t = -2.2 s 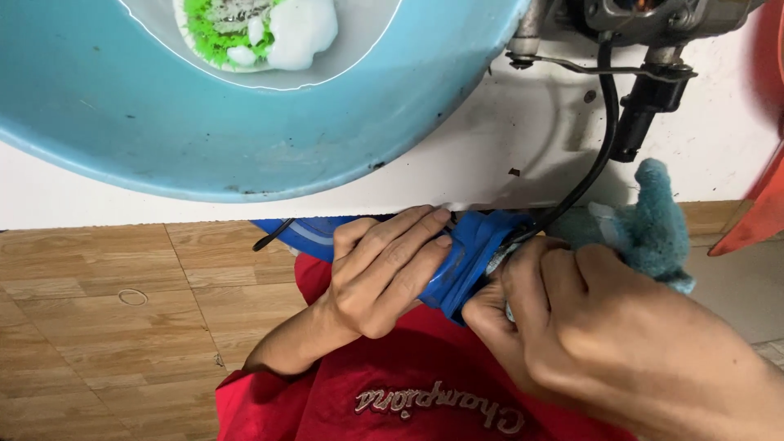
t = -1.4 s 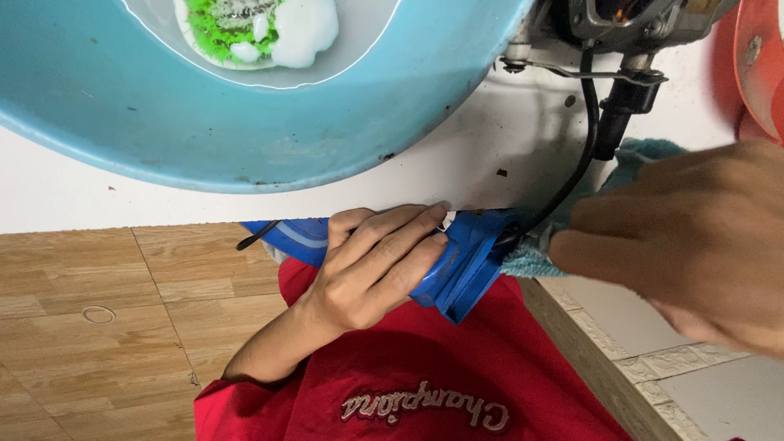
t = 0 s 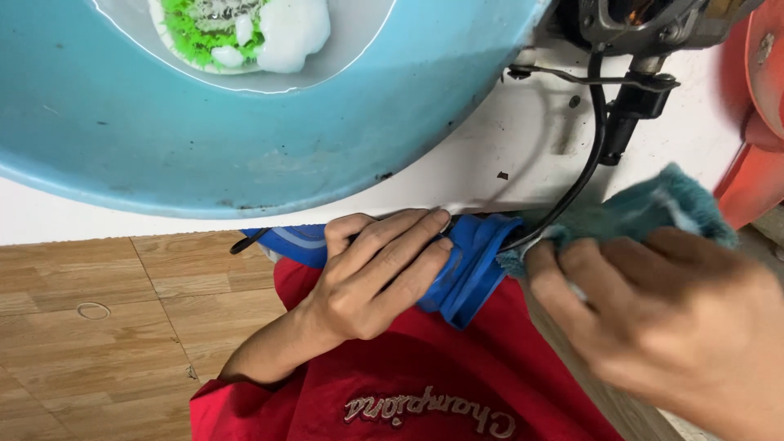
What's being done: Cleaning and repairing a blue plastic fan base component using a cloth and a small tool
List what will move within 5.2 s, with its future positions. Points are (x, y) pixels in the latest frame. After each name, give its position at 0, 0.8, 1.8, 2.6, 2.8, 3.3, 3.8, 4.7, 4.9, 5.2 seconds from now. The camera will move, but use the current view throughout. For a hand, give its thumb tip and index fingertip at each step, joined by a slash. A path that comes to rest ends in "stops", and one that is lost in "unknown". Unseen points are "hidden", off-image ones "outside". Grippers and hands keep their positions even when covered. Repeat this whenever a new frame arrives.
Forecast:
teal cleaning cloth: (637, 218) (607, 247) (628, 235) (638, 228) (604, 198) (572, 228) (619, 212) (570, 258) (564, 257) (562, 276)
blue plastic fan base: (451, 263) (450, 257) (453, 258) (456, 260) (451, 263) (443, 270) (440, 271) (453, 277) (435, 280) (435, 280)
left hand: (446, 243)/(447, 245) (433, 240)/(443, 240) (435, 238)/(441, 236) (439, 243)/(445, 241) (432, 243)/(438, 244) (432, 246)/(434, 249) (428, 245)/(433, 254) (441, 282)/(441, 262) (460, 352)/(441, 362) (555, 350)/(574, 333)
right hand: (568, 258)/(556, 266) (527, 264)/(557, 274) (526, 274)/(584, 291) (535, 280)/(579, 272) (550, 245)/(540, 250) (582, 271)/(547, 271) (593, 270)/(583, 262) (565, 299)/(584, 242) (563, 284)/(560, 247) (555, 310)/(556, 263)

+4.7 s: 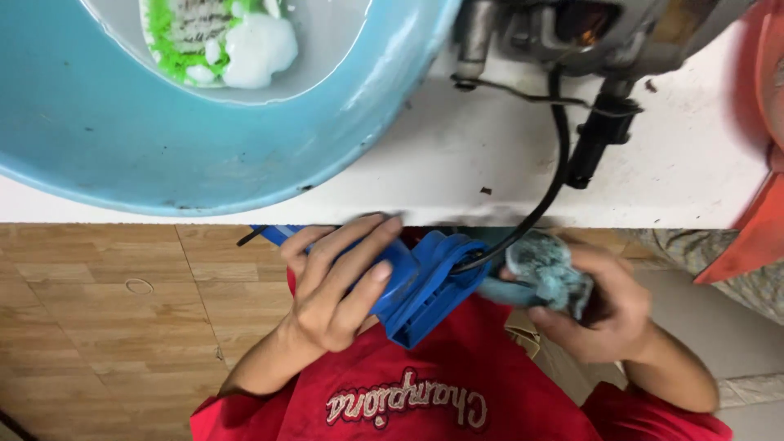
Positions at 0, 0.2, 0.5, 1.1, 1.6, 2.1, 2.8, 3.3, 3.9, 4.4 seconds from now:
teal cleaning cloth: (537, 272) (529, 271) (530, 290) (526, 318) (398, 369) (322, 296) (326, 291) (326, 288) stops
thin blue pen-like tool: hidden hidden hidden (583, 322) (602, 313) (586, 326) (545, 335) (552, 292) (554, 259) (549, 276)
left hand: (394, 283)/(382, 263) (421, 353)/(387, 358) (508, 361)/(531, 347) (488, 342)/(489, 328) (361, 407)/(358, 385) (374, 302)/(361, 250) (367, 309)/(359, 248) (363, 306)/(360, 247) (359, 268)/(359, 243) (363, 266)/(358, 243)
right hand: (531, 313)/(549, 257) (528, 298)/(525, 260) (527, 324)/(529, 276) (551, 327)/(544, 315) (619, 309)/(607, 298) (508, 316)/(519, 304) (466, 304)/(496, 298) (476, 287)/(493, 272) (497, 275)/(500, 254) (490, 283)/(499, 269)

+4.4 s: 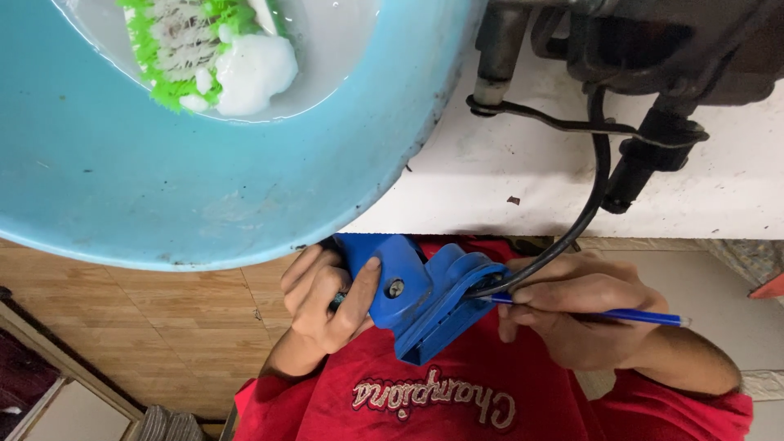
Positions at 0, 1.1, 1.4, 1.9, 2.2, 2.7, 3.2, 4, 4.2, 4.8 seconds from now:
thin blue pen-like tool: (582, 311) (593, 287) (586, 305) (562, 372) (558, 372) (582, 372) (592, 332) (601, 344) (591, 334) (582, 382)
left hand: (377, 281)/(373, 257) (379, 275)/(375, 259) (371, 264)/(375, 257) (378, 282)/(374, 256) (379, 289)/(374, 258) (373, 311)/(371, 258) (380, 294)/(372, 259) (375, 317)/(373, 261) (372, 280)/(372, 262) (373, 276)/(374, 261)
right hand: (514, 309)/(525, 299) (529, 296)/(526, 285) (523, 299)/(515, 293) (520, 346)/(522, 333) (508, 350)/(514, 336) (515, 343)/(514, 315) (537, 326)/(521, 304) (537, 330)/(523, 309) (533, 314)/(524, 304) (512, 340)/(520, 330)

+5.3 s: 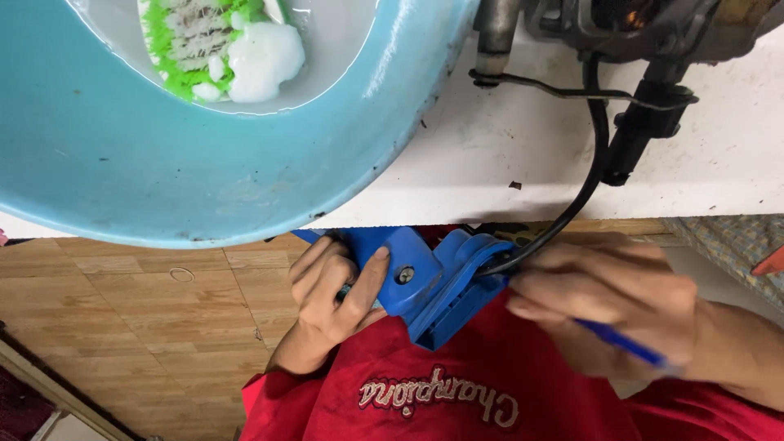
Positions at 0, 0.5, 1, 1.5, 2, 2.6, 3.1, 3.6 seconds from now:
teal cleaning cloth: (344, 290) (346, 292) (345, 293) (344, 294) (341, 288) (340, 288) (337, 291) (361, 328)
thin blue pen-like tool: (588, 325) (600, 339) (536, 375) (579, 353) (594, 302) (577, 353) (606, 342) (568, 371)
blue plastic fan base: (424, 279) (425, 279) (423, 280) (425, 280) (419, 283) (420, 280) (416, 283) (415, 296)
left hand: (382, 271)/(379, 249) (383, 269)/(380, 249) (380, 267)/(377, 250) (377, 256)/(378, 252) (377, 261)/(373, 251) (377, 258)/(376, 249) (371, 245)/(370, 252) (397, 339)/(372, 270)
right hand: (514, 320)/(514, 300) (529, 318)/(527, 296) (496, 344)/(508, 320) (509, 317)/(522, 298) (521, 288)/(520, 280) (521, 341)/(507, 309) (529, 310)/(528, 304) (496, 354)/(498, 339)

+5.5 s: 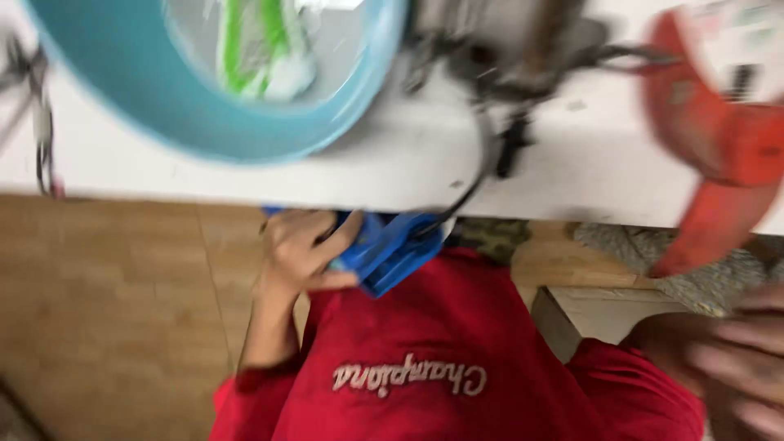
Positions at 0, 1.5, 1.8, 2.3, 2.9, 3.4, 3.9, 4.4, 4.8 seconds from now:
teal cleaning cloth: (336, 263) hidden hidden (307, 246) (305, 249) (307, 251) (308, 252) (315, 256) (318, 261)
thin blue pen-like tool: hidden (443, 226) (449, 236) (398, 270) (400, 273) (357, 292) (348, 293) (341, 329) (352, 335)
blue plastic fan base: (380, 245) (353, 238) (349, 237) (346, 235) (345, 237) (346, 237) (345, 238) (352, 238) (353, 240)
left hand: (358, 280)/(360, 219) (326, 212)/(341, 208) (321, 218)/(337, 208) (315, 221)/(335, 207) (319, 231)/(333, 209) (322, 234)/(334, 207) (330, 253)/(334, 208) (341, 268)/(338, 211) (345, 268)/(339, 214)
right hand: (741, 400)/(695, 350) (409, 236)/(407, 236) (419, 242)/(411, 242) (355, 279)/(368, 273) (358, 287)/(369, 272) (322, 284)/(341, 275) (308, 277)/(331, 270) (324, 282)/(350, 293) (326, 272)/(344, 291)

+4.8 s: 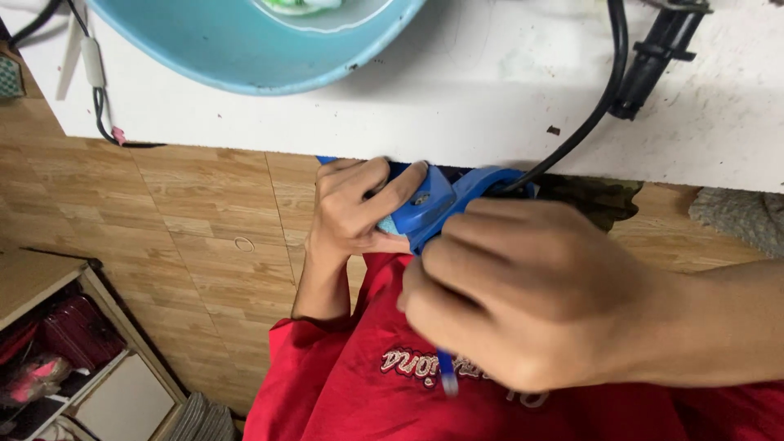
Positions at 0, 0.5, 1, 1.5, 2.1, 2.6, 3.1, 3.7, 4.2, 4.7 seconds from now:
teal cleaning cloth: (387, 225) (390, 220) (393, 223) (391, 216) (391, 219) (389, 221) (393, 223) (397, 229) (397, 230) (327, 243)
thin blue pen-like tool: (443, 355) (448, 329) (517, 286) (560, 276) (490, 306) (491, 318) (449, 346) (545, 315) (632, 253) (659, 279)
blue plastic fan base: (437, 206) (444, 206) (447, 208) (447, 207) (446, 208) (444, 206) (447, 206) (450, 209) stops
left hand: (425, 242)/(421, 166) (432, 243)/(423, 163) (434, 244)/(427, 166) (431, 237)/(428, 161) (431, 243)/(429, 162) (425, 245)/(426, 163) (431, 253)/(429, 163) (437, 258)/(431, 169) (442, 256)/(431, 170) (372, 292)/(356, 243)
right hand: (412, 256)/(435, 287) (429, 317)/(464, 322) (451, 282)/(455, 267) (505, 280)/(500, 253) (436, 276)/(462, 273) (417, 282)/(447, 265) (405, 311)/(442, 286) (462, 309)/(470, 284) (625, 267)/(567, 259) (665, 285)/(617, 272)

